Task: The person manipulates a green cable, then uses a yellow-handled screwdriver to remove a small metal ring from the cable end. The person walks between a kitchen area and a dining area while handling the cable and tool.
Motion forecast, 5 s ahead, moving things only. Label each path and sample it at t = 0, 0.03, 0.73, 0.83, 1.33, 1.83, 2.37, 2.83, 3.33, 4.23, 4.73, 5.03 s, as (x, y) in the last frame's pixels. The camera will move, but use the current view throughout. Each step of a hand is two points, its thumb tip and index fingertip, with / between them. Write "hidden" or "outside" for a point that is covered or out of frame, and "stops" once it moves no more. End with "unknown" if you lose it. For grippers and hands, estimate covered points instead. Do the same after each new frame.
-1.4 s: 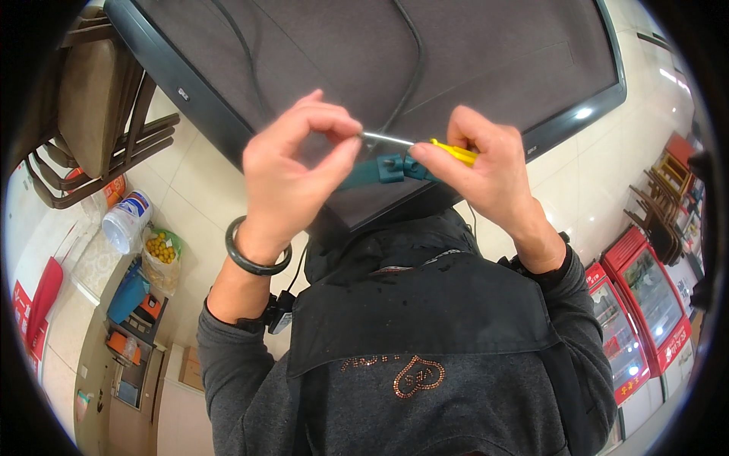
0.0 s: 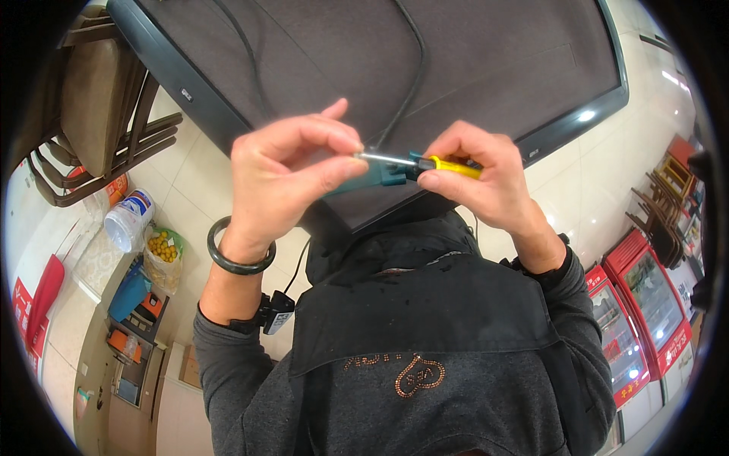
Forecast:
yellow-handled screwdriver: (424, 163) (424, 163) (418, 156) (416, 158) (417, 156) (422, 137) (394, 136) (416, 101) (425, 97) (429, 99) (467, 108) (447, 133)
small metal ring: (358, 155) (359, 155) (330, 144) (332, 145) (336, 147) (346, 148) (357, 150) (366, 151) (360, 149) stops
left hand: (355, 166)/(351, 147) (355, 166)/(350, 147) (329, 166)/(322, 134) (332, 167)/(322, 131) (337, 165)/(326, 137) (346, 162)/(340, 137) (357, 151)/(355, 138) (364, 164)/(362, 141) (350, 161)/(357, 134) (350, 163)/(359, 139) (355, 162)/(361, 141) (355, 160)/(358, 137)
right hand: (417, 171)/(425, 161) (419, 172)/(424, 164) (434, 149)/(425, 175) (430, 152)/(421, 172) (428, 156)/(424, 166) (399, 163)/(405, 143) (380, 159)/(374, 145) (392, 148)/(397, 130) (384, 150)/(410, 131) (390, 143)/(408, 130) (437, 139)/(429, 123) (428, 161)/(430, 133)

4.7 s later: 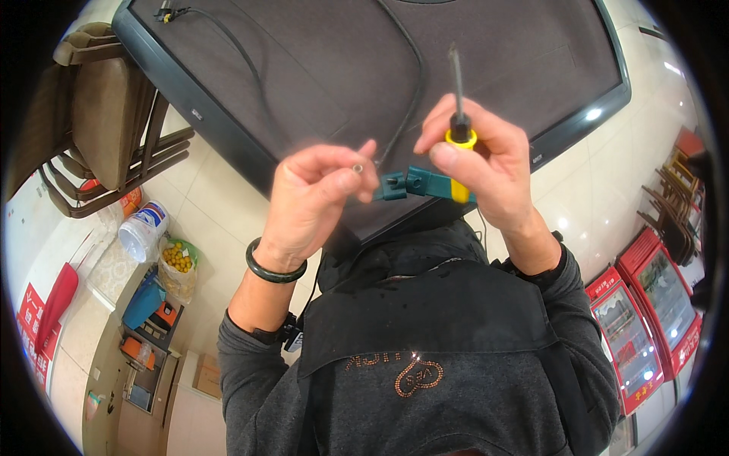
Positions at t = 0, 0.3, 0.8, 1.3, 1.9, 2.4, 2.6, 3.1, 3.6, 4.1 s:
yellow-handled screwdriver: (459, 123) (442, 148) (456, 116) (465, 110) stops
small metal ring: (358, 169) (358, 165) (338, 157) (342, 163) (346, 186) (347, 206) (324, 230) hidden hidden hidden
teal plastic hoop band: (406, 184) (406, 184) (406, 184) (406, 184) (406, 184) (406, 184) (406, 184) (415, 157) (393, 101) outside
left hand: (354, 181)/(359, 161) (354, 179)/(357, 157) (335, 169)/(337, 152) (337, 175)/(340, 155) (339, 198)/(343, 171) (337, 218)/(345, 196) (317, 242)/(324, 224) (345, 254)/(350, 244) (289, 171)/(296, 160) outside
right hand: (429, 156)/(423, 140) (423, 177)/(425, 149) (452, 127)/(458, 112) (468, 118)/(469, 106) (465, 145)/(464, 127) (467, 162)/(471, 141) (462, 195)/(469, 156) (455, 166)/(459, 144) (444, 126)/(444, 103) (490, 16)/(484, 16)

